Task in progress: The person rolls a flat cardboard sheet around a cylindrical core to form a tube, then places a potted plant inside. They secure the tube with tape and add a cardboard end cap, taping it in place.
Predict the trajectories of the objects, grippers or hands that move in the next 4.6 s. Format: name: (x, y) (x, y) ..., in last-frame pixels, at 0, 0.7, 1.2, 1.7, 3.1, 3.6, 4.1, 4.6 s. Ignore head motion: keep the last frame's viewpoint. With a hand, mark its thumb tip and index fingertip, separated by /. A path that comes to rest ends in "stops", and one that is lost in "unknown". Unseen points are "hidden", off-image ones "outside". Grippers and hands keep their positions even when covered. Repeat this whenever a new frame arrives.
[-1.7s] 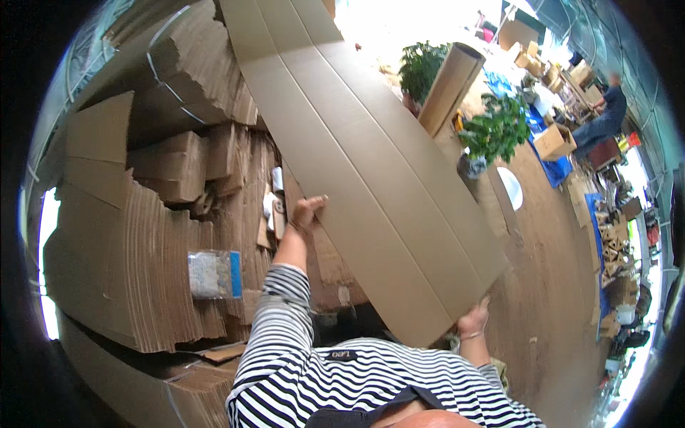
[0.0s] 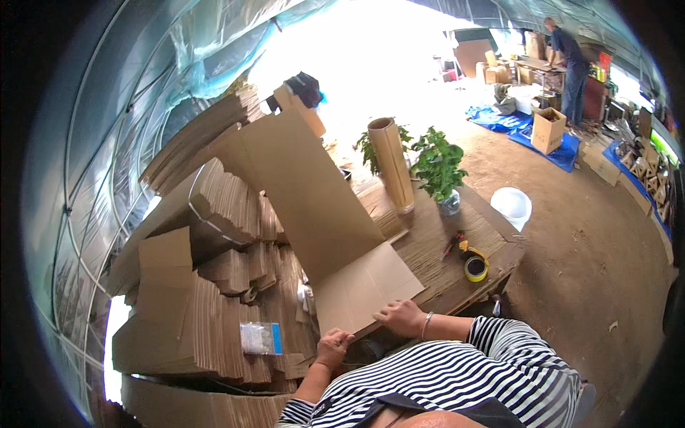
large cardboard sheet: (316, 219) (316, 212) (308, 216) (313, 212) (321, 225) (318, 220) (328, 211) (326, 207)
left hand: (355, 337)/(353, 336) (350, 333)/(347, 332) (333, 324)/(320, 319) (330, 331)/(326, 328) (307, 334)/(310, 330) (349, 324)/(337, 318) (329, 331)/(326, 324) (336, 329)/(324, 320)
right hand: (386, 323)/(380, 317) (374, 322)/(371, 317) (361, 305)/(361, 302) (373, 310)/(374, 307) (380, 295)/(384, 287) (371, 309)/(382, 300) (392, 150)/(394, 147) (390, 136)/(392, 133)

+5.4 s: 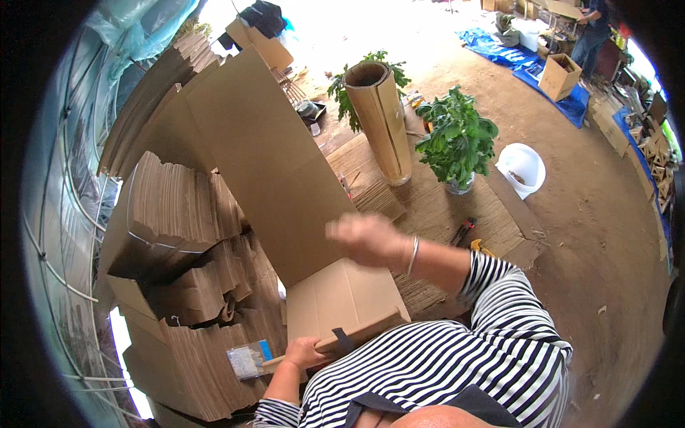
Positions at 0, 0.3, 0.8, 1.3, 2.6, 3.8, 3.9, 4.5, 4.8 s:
large cardboard sheet: (289, 198) (285, 217) (271, 232) (278, 217) (304, 255) (366, 285) stops
left hand: (331, 354)/(322, 344) (330, 340)/(323, 327) (320, 347)/(319, 336) (317, 340)/(318, 332) (305, 328)/(306, 324) (371, 350)/(370, 338) (375, 347)/(370, 336) (374, 309)/(371, 313) (380, 309)/(376, 313)
right hand: (350, 244)/(343, 233) (371, 323)/(365, 312) (376, 318)/(380, 313) (379, 311)/(381, 308) (378, 292)/(375, 288) (423, 322)/(415, 317) (423, 322)/(415, 316) (405, 308)/(401, 299) (406, 294)/(399, 284)

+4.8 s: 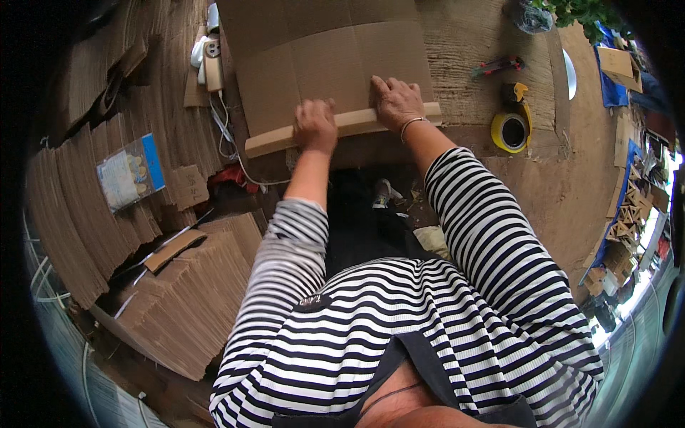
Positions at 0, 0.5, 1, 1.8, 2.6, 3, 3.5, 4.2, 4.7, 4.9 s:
large cardboard sheet: (330, 64) (323, 51) (320, 19) outside outside outside outside (326, 39) (319, 25) (315, 16)
left hand: (337, 105)/(327, 110) (334, 69)/(324, 82) (332, 64)/(321, 70) (315, 8)/(306, 18) outside (314, 23)/(308, 24) (339, 118)/(333, 114) (333, 72)/(326, 75) (320, 62)/(317, 62) (313, 35)/(308, 43)
right hand: (382, 96)/(375, 79) (361, 79)/(364, 69) (349, 53)/(358, 49) (339, 15)/(344, 10) (331, 21)/(328, 1) (332, 35)/(331, 24) (360, 134)/(359, 114) (354, 70)/(365, 68) (344, 37)/(355, 36) (335, 36)/(345, 33)

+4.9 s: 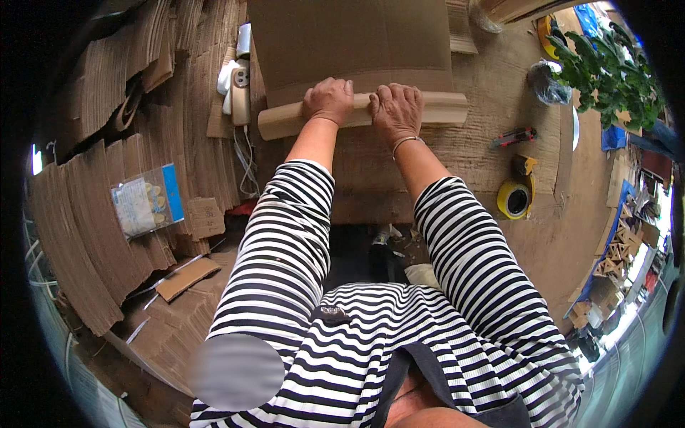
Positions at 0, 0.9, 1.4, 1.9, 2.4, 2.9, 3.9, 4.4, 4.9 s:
large cardboard sheet: (355, 64) outside (344, 8) (369, 92) (374, 77) (368, 55) (374, 30) (372, 18) (374, 52)
left hand: (350, 84)/(343, 89) (347, 46)/(341, 42) (349, 26)/(342, 32) (377, 172)/(370, 151) (373, 113)/(364, 114) (371, 90)/(363, 91) (376, 47)/(369, 41) (365, 26)/(358, 33) (364, 80)/(356, 57)
right hand: (374, 91)/(383, 89) (372, 42)/(380, 42) (371, 47)/(367, 23) (402, 161)/(397, 145) (401, 129)/(410, 128) (402, 96)/(410, 94) (407, 44)/(413, 49) (390, 42)/(394, 26) (392, 77)/(387, 56)

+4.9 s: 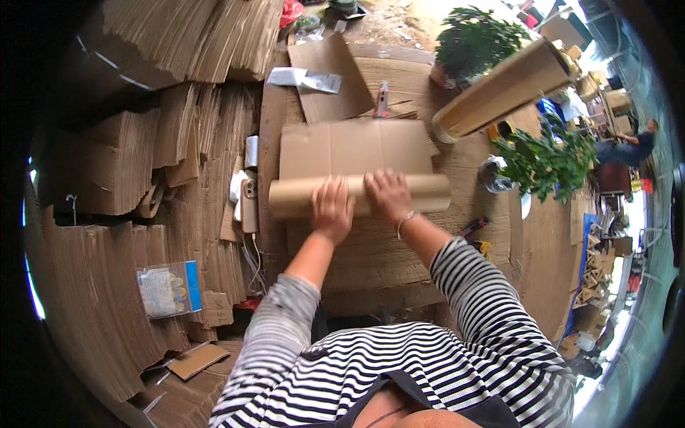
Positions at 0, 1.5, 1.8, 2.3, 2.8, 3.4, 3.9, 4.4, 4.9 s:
large cardboard sheet: (359, 177) (357, 215) (354, 211) (355, 200) (357, 200) (357, 252) (350, 267) (360, 260) (359, 259)
red-handled scissors: hidden (372, 150) (372, 150) (372, 150) (372, 150) (372, 150) (363, 153) (429, 178) (446, 188)
left hand: (352, 201)/(346, 183) (343, 211)/(337, 203) (342, 198)/(336, 198) (344, 191)/(342, 183) (350, 187)/(344, 179) (351, 283)/(348, 252) (355, 317)/(350, 287) (349, 279)/(339, 268) (317, 258)/(291, 242)
right hand: (372, 197)/(368, 179) (364, 197)/(371, 200) (365, 199)/(371, 194) (368, 181)/(373, 186) (371, 171)/(378, 174) (391, 219)/(393, 209) (371, 163)/(373, 145) (438, 193)/(438, 182) (372, 151)/(368, 139)

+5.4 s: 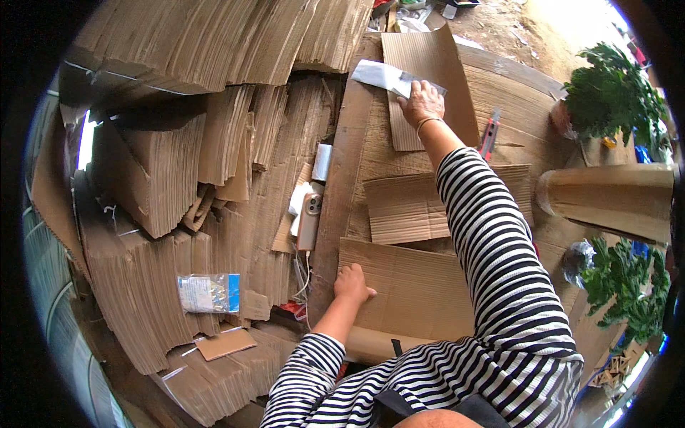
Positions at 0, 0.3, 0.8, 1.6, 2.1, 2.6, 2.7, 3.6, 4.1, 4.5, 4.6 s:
large cardboard sheet: (405, 300) (402, 296) (413, 306) (407, 306) (409, 311) (460, 266) (448, 272) (559, 320) (480, 379) (467, 386) (458, 376)
white paper label: (396, 79) (395, 77) (494, 193) (540, 317) (540, 317) (540, 317) (540, 317) (540, 317) hidden hidden hidden
left hand: (374, 292)/(354, 270) (374, 294)/(354, 273) (371, 289)/(352, 264) (387, 335)/(377, 321) (398, 319)/(388, 316) (402, 314)/(393, 293) (399, 319)/(392, 294) (361, 291)/(350, 273) (280, 173)/(230, 102) (353, 117)/(336, 4) (376, 117)/outside
right hand: (399, 99)/(414, 86) (409, 88)/(414, 82) (540, 199)/(536, 193) (460, 263)/(462, 242) (502, 320)/(517, 315) unknown

